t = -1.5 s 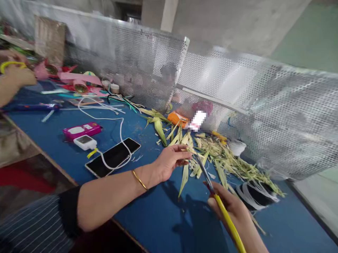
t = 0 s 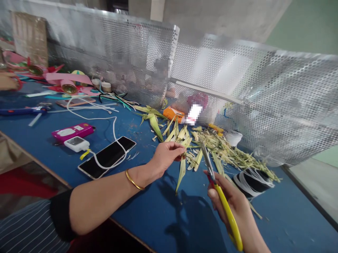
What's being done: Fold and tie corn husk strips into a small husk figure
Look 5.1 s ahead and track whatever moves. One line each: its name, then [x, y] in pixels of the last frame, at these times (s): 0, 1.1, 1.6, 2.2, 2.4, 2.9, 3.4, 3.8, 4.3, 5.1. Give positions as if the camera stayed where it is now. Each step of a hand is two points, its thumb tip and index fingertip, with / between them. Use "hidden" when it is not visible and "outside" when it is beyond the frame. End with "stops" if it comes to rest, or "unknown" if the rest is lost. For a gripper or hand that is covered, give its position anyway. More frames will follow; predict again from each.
scissors with yellow and red handles: [218, 188] [204, 192] [205, 194] [219, 183] [210, 188] stops
small folded corn husk figure: [184, 151] [188, 155] [188, 155] [187, 155] [187, 154] [191, 155] [202, 161] [201, 164] stops
left hand: [185, 149]/[186, 150] [187, 154]/[188, 155] [188, 154]/[189, 155] [187, 154]/[188, 153] [188, 155]/[188, 151] [192, 160]/[192, 152] [210, 159]/[203, 161] [205, 161]/[201, 165] [205, 156]/[199, 164] [206, 163]/[197, 166]
right hand: [204, 188]/[203, 175] [191, 188]/[196, 180] [193, 188]/[194, 183] [211, 179]/[217, 176] [210, 187]/[214, 182] [204, 169]/[200, 168] [204, 161]/[201, 169] [201, 167]/[199, 176] [200, 166]/[198, 173] [198, 169]/[199, 182]

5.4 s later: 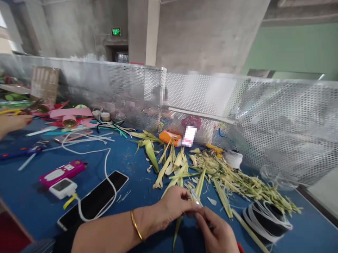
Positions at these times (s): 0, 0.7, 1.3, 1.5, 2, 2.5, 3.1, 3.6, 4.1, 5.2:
small folded corn husk figure: [196, 207] [202, 201] [203, 199] [203, 200] [205, 202] [206, 203] [208, 207] [210, 208] [207, 204] [211, 201]
left hand: [207, 209]/[194, 209] [206, 206]/[204, 207] [203, 197]/[200, 194] [203, 197]/[202, 198] [204, 202]/[203, 203] [204, 201]/[202, 206] [209, 217]/[209, 219] [208, 217]/[209, 221] [205, 213]/[205, 218] [206, 214]/[204, 217]
right hand: [196, 214]/[193, 221] [203, 202]/[201, 222] [202, 205]/[200, 213] [205, 206]/[202, 204] [203, 207]/[203, 204] [205, 207]/[203, 208] [206, 203]/[205, 210] [207, 202]/[208, 210] [205, 202]/[209, 215] [211, 197]/[215, 215]

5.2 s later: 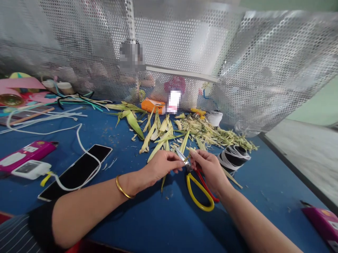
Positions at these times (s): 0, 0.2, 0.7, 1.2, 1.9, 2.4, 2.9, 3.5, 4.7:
small folded corn husk figure: [190, 153] [183, 160] [182, 159] [185, 159] [182, 161] stops
left hand: [185, 164]/[184, 166] [183, 161]/[183, 164] [181, 158]/[181, 162] [181, 159]/[182, 165] [184, 158]/[181, 160] [184, 156]/[181, 159] [185, 159]/[180, 161] [184, 158]/[179, 162] [186, 157]/[183, 160]
right hand: [189, 150]/[193, 162] [182, 158]/[185, 162] [182, 156]/[186, 161] [181, 159]/[184, 163] [180, 161]/[183, 167] [183, 156]/[185, 165] [186, 160]/[185, 169] [183, 159]/[183, 164] [182, 164]/[183, 167]

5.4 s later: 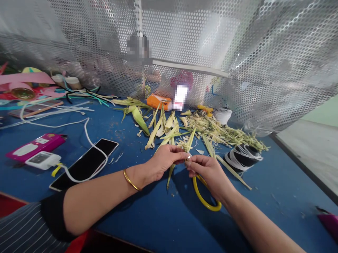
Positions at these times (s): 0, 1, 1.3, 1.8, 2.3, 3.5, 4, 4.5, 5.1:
left hand: [193, 156]/[186, 157] [199, 158]/[192, 163] [198, 154]/[194, 162] [193, 153]/[190, 155] [192, 156]/[187, 159] [190, 160]/[192, 162] [187, 160]/[188, 160] [187, 159]/[189, 160] [188, 162]/[190, 166]
right hand: [185, 162]/[187, 168] [190, 160]/[191, 164] [192, 157]/[194, 161] [189, 159]/[190, 163] [191, 157]/[193, 163] [192, 155]/[194, 162] [190, 157]/[192, 162] stops

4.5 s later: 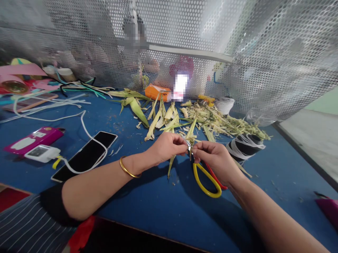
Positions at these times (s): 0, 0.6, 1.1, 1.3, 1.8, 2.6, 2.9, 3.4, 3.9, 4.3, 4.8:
left hand: [187, 150]/[189, 150] [188, 152]/[190, 156] [188, 151]/[190, 153] [186, 150]/[188, 153] [188, 150]/[190, 149] [192, 143]/[190, 147] [194, 148]/[191, 148] [192, 147]/[189, 147] [191, 148]/[187, 147] [190, 147]/[187, 149] [194, 147]/[188, 147]

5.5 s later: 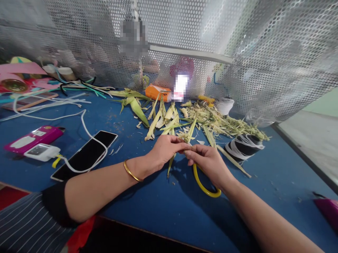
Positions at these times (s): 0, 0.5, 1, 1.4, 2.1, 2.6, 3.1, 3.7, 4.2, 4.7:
small folded corn husk figure: [186, 145] [188, 145] [188, 144] [190, 146] [194, 148] [196, 144] [190, 150] hidden hidden hidden
left hand: [192, 146]/[188, 148] [192, 147]/[188, 149] [191, 148]/[188, 149] [191, 155]/[184, 158] [195, 154]/[193, 154] [195, 149]/[191, 156] [187, 137]/[186, 142] [177, 126]/[177, 130] [169, 135]/[168, 140] [160, 131]/[161, 136]
right hand: [185, 150]/[188, 158] [187, 153]/[194, 161] [191, 146]/[190, 150] [187, 150]/[191, 153] [192, 145]/[195, 153] [195, 142]/[196, 150] [191, 148]/[196, 155] [228, 146]/[227, 143] [209, 176]/[206, 168] [219, 177]/[217, 168]

